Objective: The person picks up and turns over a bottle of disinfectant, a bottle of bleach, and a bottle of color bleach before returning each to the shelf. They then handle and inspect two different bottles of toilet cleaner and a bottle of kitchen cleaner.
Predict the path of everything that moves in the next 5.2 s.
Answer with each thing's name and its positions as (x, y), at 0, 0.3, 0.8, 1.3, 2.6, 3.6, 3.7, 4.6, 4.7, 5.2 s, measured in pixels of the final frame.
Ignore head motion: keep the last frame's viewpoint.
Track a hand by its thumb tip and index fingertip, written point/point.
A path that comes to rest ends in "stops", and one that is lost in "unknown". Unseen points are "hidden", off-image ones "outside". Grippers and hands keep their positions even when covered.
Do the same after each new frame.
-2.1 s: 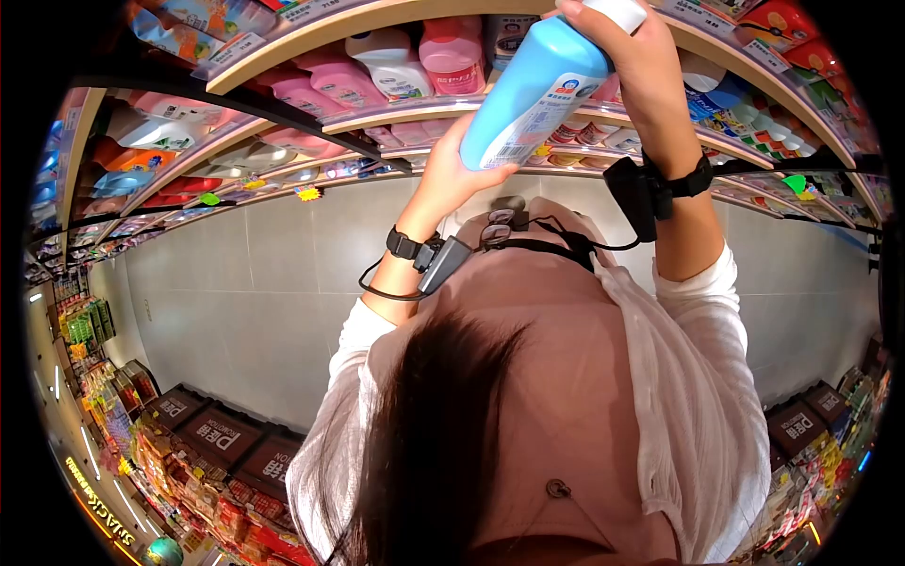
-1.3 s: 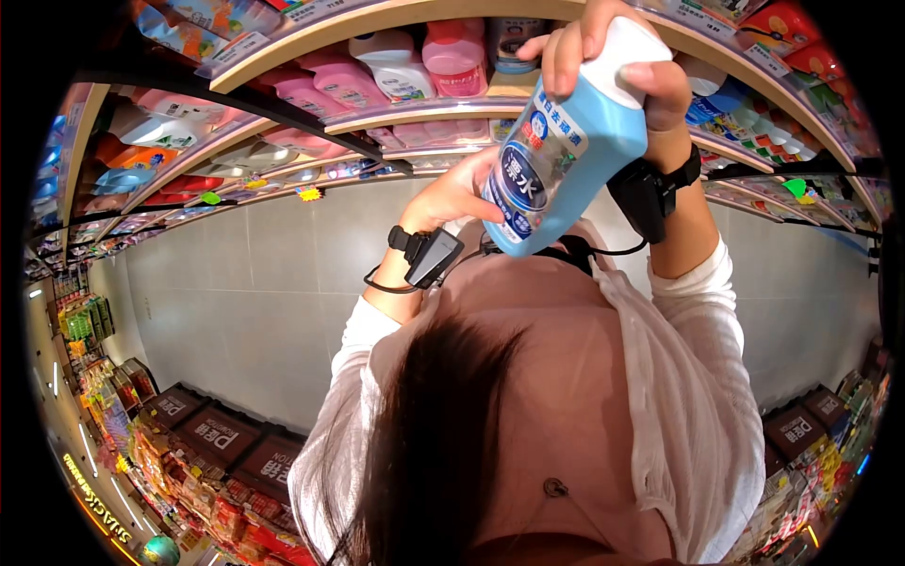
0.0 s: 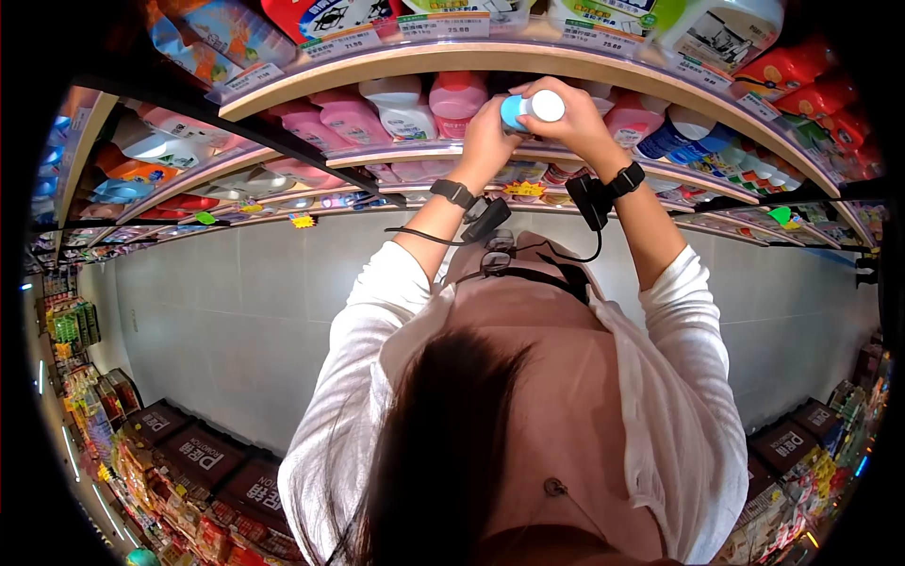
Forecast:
pink bottle with red cap: (458, 103) (458, 103) (458, 103) (458, 103) (449, 122) (472, 161) (463, 142) (486, 137) (483, 135) (482, 144)
left hand: (523, 134)/(514, 103) (521, 134)/(505, 104) (521, 128)/(502, 90) (522, 117)/(503, 96) (460, 88)/(430, 77) (473, 59)/(471, 54) (472, 37)/(471, 45) (476, 38)/(480, 35) (482, 37)/(484, 38) (471, 48)/(480, 44)
right hand: (521, 117)/(525, 98) (516, 111)/(514, 91) (509, 90)/(511, 79) (509, 100)/(503, 70) (495, 154)/(488, 99) (542, 194)/(475, 171) (540, 199)/(470, 145) (591, 196)/(510, 201) (573, 193)/(503, 182) (562, 179)/(491, 163)

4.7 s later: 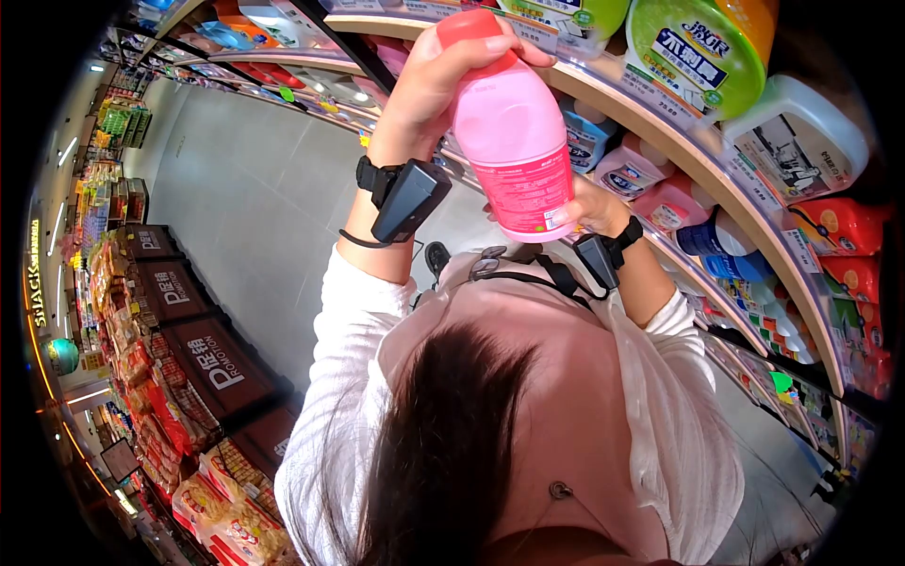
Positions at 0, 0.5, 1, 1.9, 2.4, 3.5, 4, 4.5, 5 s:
pink bottle with red cap: (512, 137) (504, 143) (477, 129) (493, 141) (512, 113) (517, 109) stops
left hand: (500, 42)/(515, 46) (471, 47)/(508, 50) (469, 44)/(482, 49) (479, 67)/(489, 61) (518, 119)/(522, 88) (506, 120)/(517, 91) (512, 108)/(514, 86) (521, 90)/(525, 76) (528, 91)/(533, 75)
right hand: (557, 223)/(507, 185) (553, 205)/(509, 164) (511, 203)/(498, 144) (518, 207)/(499, 170) (510, 165)/(523, 143) (502, 132)/(530, 117) (502, 126)/(533, 117) (515, 136)/(552, 121) (546, 144)/(553, 136)

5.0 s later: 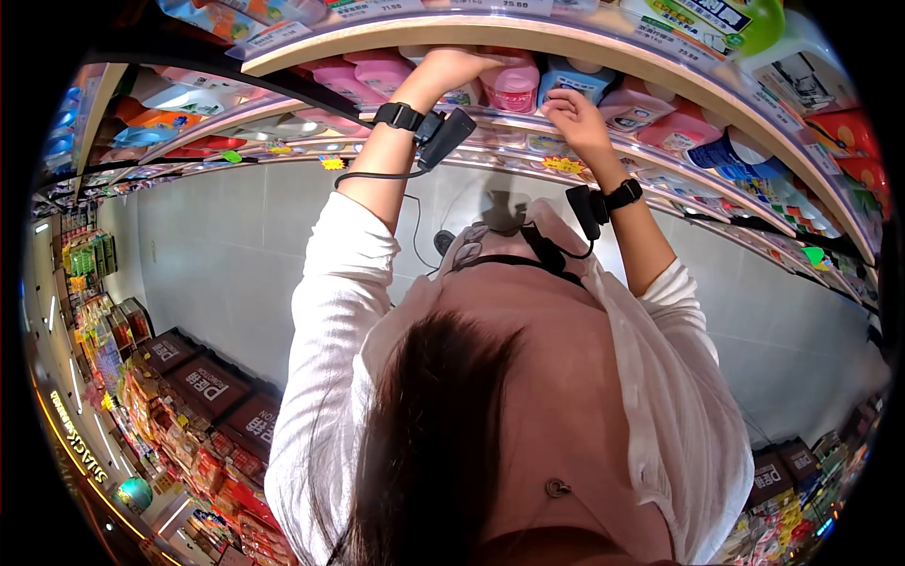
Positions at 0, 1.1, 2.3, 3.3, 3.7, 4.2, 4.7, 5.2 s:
pink bottle with red cap: (511, 82) (420, 71) stops
white toilet cleaner bottle with blue cap: (460, 93) (419, 84) (367, 151) (352, 144) (372, 121) (370, 145) (368, 124) (347, 131)
left hand: (511, 62)/(507, 42) (393, 151)/(394, 133) (351, 226)/(378, 158) (343, 215)/(370, 153) (369, 195)/(367, 131) (319, 181)/(380, 159) (344, 185)/(339, 133) (284, 155)/(349, 128)
right hand: (544, 110)/(545, 97) (391, 44)/(410, 23) (291, 95)/(312, 85) (284, 49)/(286, 37) (331, 41)/(325, 45) (327, 38)/(309, 49) (369, 43)/(365, 47) (321, 86)/(329, 89)

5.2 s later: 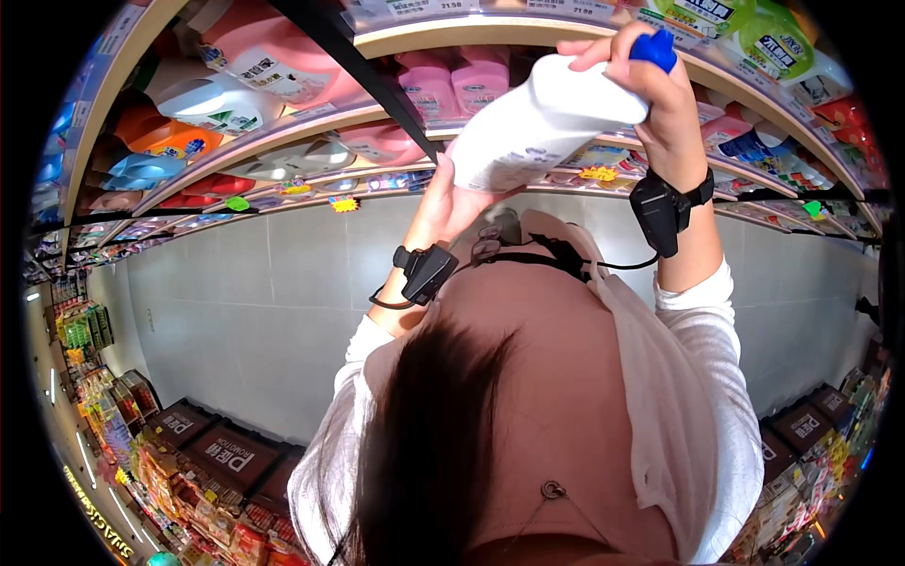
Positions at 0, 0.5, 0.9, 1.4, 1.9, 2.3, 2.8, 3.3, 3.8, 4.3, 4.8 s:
white toilet cleaner bottle with blue cap: (540, 122) (551, 146) (540, 143) (555, 149) (582, 103) (566, 94) (554, 81) (553, 81) (546, 85) (538, 83) (538, 83)
left hand: (432, 147)/(491, 127) (486, 154)/(502, 140) (510, 184)/(485, 133) (553, 194)/(558, 143) (568, 111)/(566, 80) (558, 113)/(552, 83) (552, 114)/(546, 86) (556, 90)/(531, 69) (554, 102)/(527, 68) (529, 143)/(514, 112) (484, 176)/(483, 158)
right hand: (618, 64)/(619, 69) (596, 86)/(600, 80) (596, 86)/(589, 79) (543, 165)/(536, 135) (568, 118)/(567, 90) (555, 101)/(553, 77) (537, 88)/(538, 75) (526, 53)/(525, 43) (520, 48)/(520, 34) (540, 78)/(560, 64) (452, 71)/(469, 48)

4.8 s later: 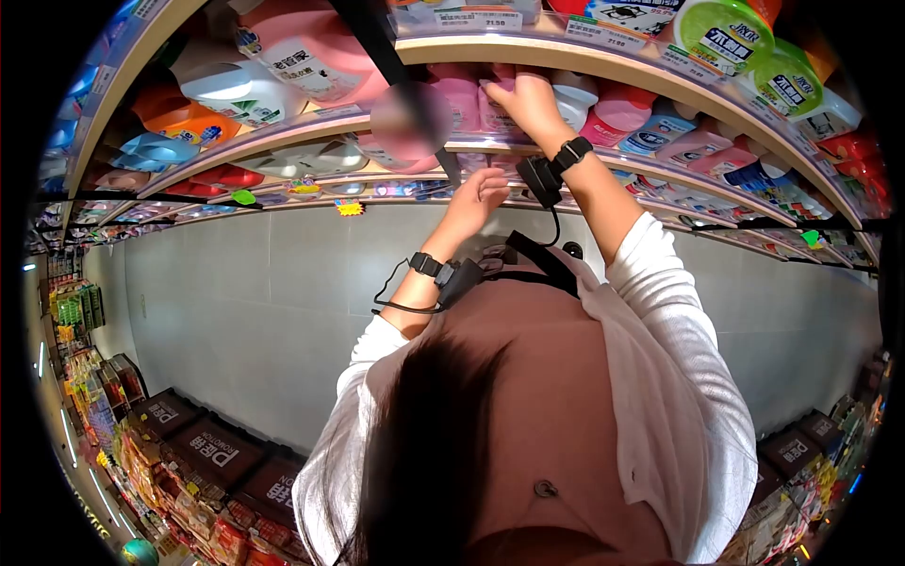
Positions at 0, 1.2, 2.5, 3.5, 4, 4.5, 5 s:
pink floral toilet cleaner bottle: (499, 103) (550, 175) (549, 156) (556, 210) (532, 181) (518, 159) (506, 183)
left hand: (503, 191)/(503, 173) (514, 263)/(539, 196) (531, 222)/(495, 144) (475, 231)/(560, 211) (514, 228)/(522, 165) (520, 199)/(474, 138) (518, 214)/(513, 165)
right hand: (482, 86)/(499, 64) (572, 60)/(555, 73) (579, 65)/(567, 67) (569, 57)/(534, 77) (542, 84)/(527, 83) (532, 93)/(525, 87) (523, 183)/(517, 166)

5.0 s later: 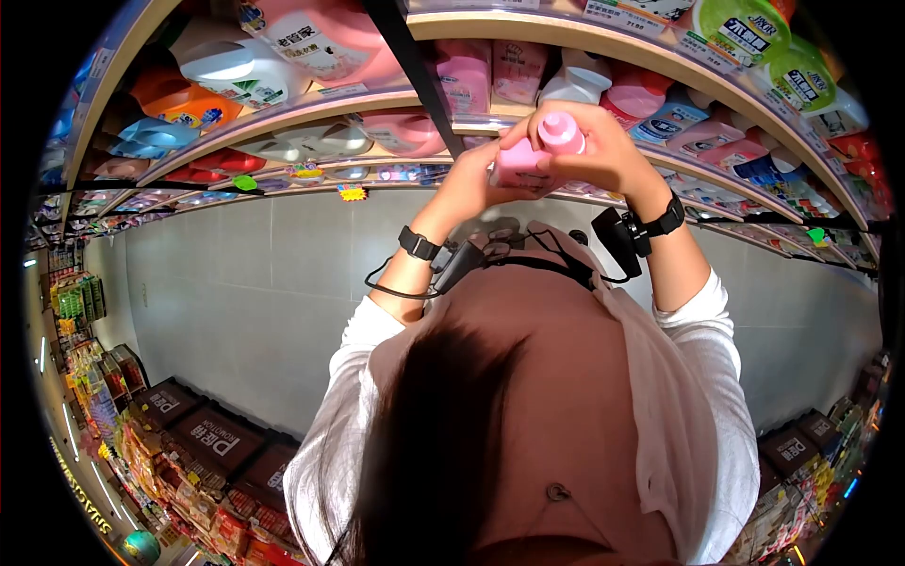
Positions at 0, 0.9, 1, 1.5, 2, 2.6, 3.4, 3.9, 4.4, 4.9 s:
pink floral toilet cleaner bottle: (530, 156) (483, 83) (484, 79) (493, 82) (467, 69) (467, 69) (467, 69) (467, 69) hidden hidden
pink floral toilet cleaner bottle: (464, 78) (464, 78) (464, 78) (464, 78) (464, 78) (461, 86) (461, 75) (483, 77) (512, 98) (555, 148)
left hand: (531, 195)/(527, 145) (493, 155)/(478, 132) (492, 158)/(479, 135) (492, 164)/(481, 141) (481, 175)/(471, 152) (475, 185)/(463, 160) (492, 110)/(441, 71) (489, 85)/(444, 63) (550, 125)/(474, 77) (509, 212)/(545, 154)
right hand: (542, 161)/(535, 143) (515, 94)/(520, 75) (513, 87)/(519, 73) (511, 74)/(526, 65) (506, 75)/(509, 41) (441, 66)/(451, 51) (444, 67)/(476, 67) (468, 74)/(487, 57) (484, 101)/(499, 55) (612, 34)/(569, 32)

